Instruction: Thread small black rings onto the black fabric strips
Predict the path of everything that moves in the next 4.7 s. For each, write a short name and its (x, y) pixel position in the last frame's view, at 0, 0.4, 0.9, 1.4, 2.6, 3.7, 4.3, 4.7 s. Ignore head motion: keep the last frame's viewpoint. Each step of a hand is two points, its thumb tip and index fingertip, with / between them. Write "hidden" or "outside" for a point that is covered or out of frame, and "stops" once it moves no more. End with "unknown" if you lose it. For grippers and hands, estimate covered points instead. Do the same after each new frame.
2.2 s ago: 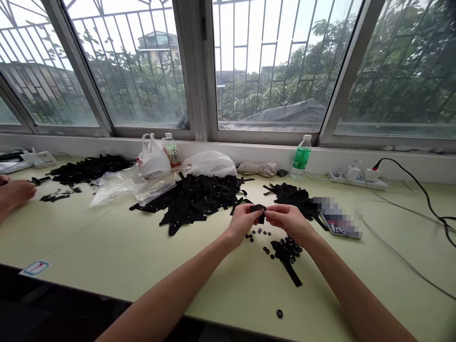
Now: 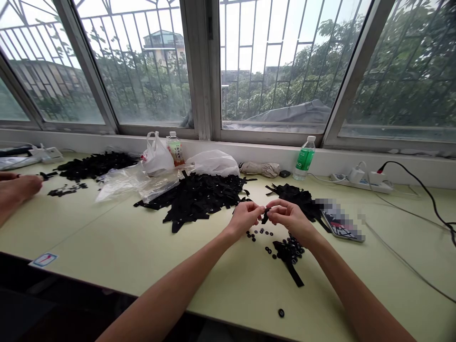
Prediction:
left hand: (266, 209)/(262, 217) (264, 244)/(274, 249) (266, 246)/(271, 251) (264, 249)/(267, 253) (265, 212)/(267, 213) (264, 211)/(266, 215) (263, 212)/(262, 219) (260, 215)/(261, 223)
right hand: (267, 214)/(268, 210) (273, 207)/(273, 203) (271, 210)/(271, 206) (269, 212)/(268, 207) (263, 214)/(261, 212) (262, 216)/(260, 203) (264, 215)/(262, 205) (261, 219)/(258, 207)

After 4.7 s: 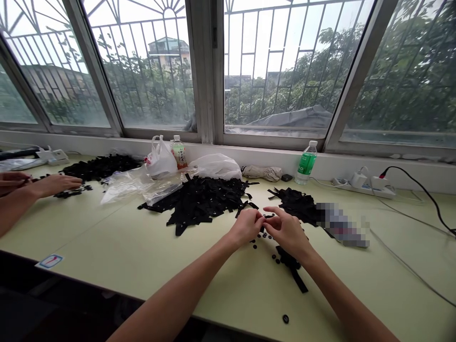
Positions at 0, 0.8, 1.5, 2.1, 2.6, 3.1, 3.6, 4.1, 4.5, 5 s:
left hand: (263, 219)/(264, 227) (262, 217)/(263, 222) (267, 210)/(265, 216) (272, 214)/(267, 220) (269, 215)/(265, 220) (267, 216)/(264, 221) (267, 216)/(264, 222) (266, 217)/(265, 223) (267, 217)/(265, 223) (272, 218)/(267, 220)
right hand: (264, 223)/(261, 211) (263, 224)/(260, 210) (267, 211)/(267, 207) stops

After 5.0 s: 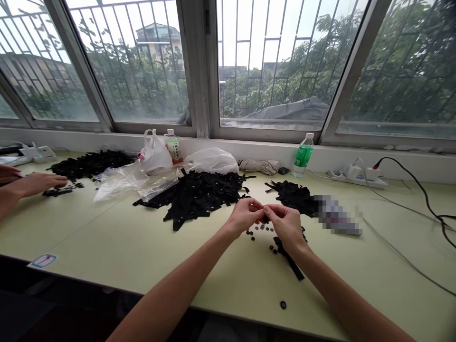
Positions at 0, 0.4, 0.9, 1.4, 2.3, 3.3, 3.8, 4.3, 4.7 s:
black fabric strip: (294, 267) (294, 267) (294, 267) (294, 267) (294, 267) (294, 267) (276, 237) (278, 218) (288, 215)
left hand: (269, 210)/(264, 213) (269, 207)/(267, 208) (267, 206)/(265, 205) (269, 206)/(268, 207) (218, 190)/(225, 187) unknown
right hand: (263, 207)/(262, 209) (263, 205)/(260, 203) (264, 205)/(261, 202) (266, 205)/(267, 199) (297, 192)/(297, 192) (296, 193)/(293, 194) (287, 242)/(289, 235) (284, 224)/(287, 225) (282, 206)/(280, 204)

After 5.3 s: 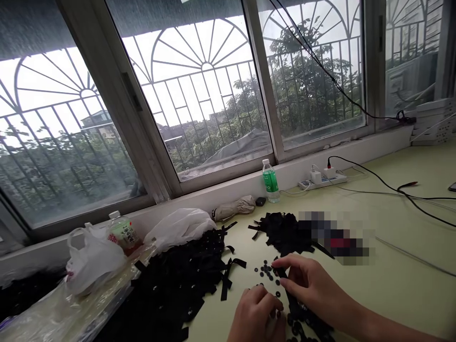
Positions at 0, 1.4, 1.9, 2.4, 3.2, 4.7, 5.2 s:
black fabric strip: (287, 290) (277, 279) (275, 287) (278, 303) (278, 303) (293, 327) (278, 309)
right hand: (280, 280)/(273, 270) (273, 281)/(264, 271) (272, 293)/(260, 273) (277, 305)/(258, 278) (285, 314)/(259, 283) (286, 294)/(282, 300) (286, 298)/(283, 302)

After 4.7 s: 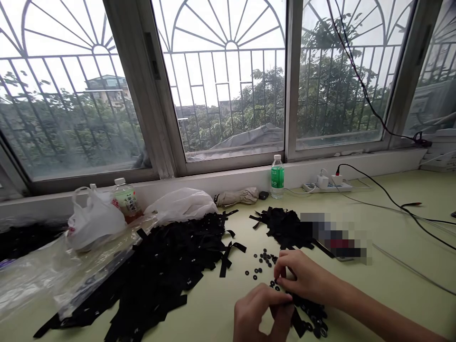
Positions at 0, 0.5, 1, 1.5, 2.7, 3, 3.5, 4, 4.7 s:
black fabric strip: (291, 309) (278, 291) (270, 280) (276, 287) (271, 281) (272, 284) (238, 249) (232, 251) hidden
left hand: (287, 301)/(293, 306) (276, 281)/(275, 291) (274, 276)/(272, 284) (278, 283)/(275, 279) (277, 281)/(272, 289) (277, 280)/(271, 288) (235, 247)/(231, 247) (221, 256)/(227, 247) (262, 267)/(269, 271)
right hand: (283, 281)/(279, 285) (283, 284)/(279, 287) (282, 292)/(280, 293) (274, 268)/(270, 254) (277, 291)/(269, 263) (277, 289)/(268, 253) (293, 241)/(287, 239) (296, 239)/(292, 238) (295, 236)/(291, 238)

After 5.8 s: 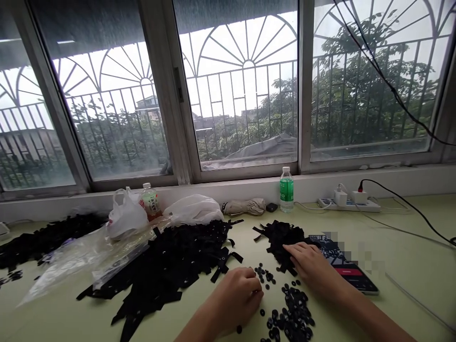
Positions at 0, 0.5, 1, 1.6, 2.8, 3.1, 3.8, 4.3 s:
black fabric strip: hidden hidden (288, 262) (289, 251) (262, 266) (263, 269) (260, 272) (261, 274)
left hand: (260, 293)/(262, 306) (258, 290)/(256, 303) (250, 280)/(252, 289) (250, 284)/(259, 286) (261, 275)/(260, 267) (266, 282)/(263, 278) (263, 279)/(259, 275) (267, 280)/(264, 274)
right hand: (293, 256)/(280, 248) (291, 258)/(281, 249) (292, 254)/(285, 255) (286, 245)/(285, 251) (264, 270)/(261, 260) (263, 272)/(259, 261) (262, 275)/(258, 259) (264, 277)/(258, 265)

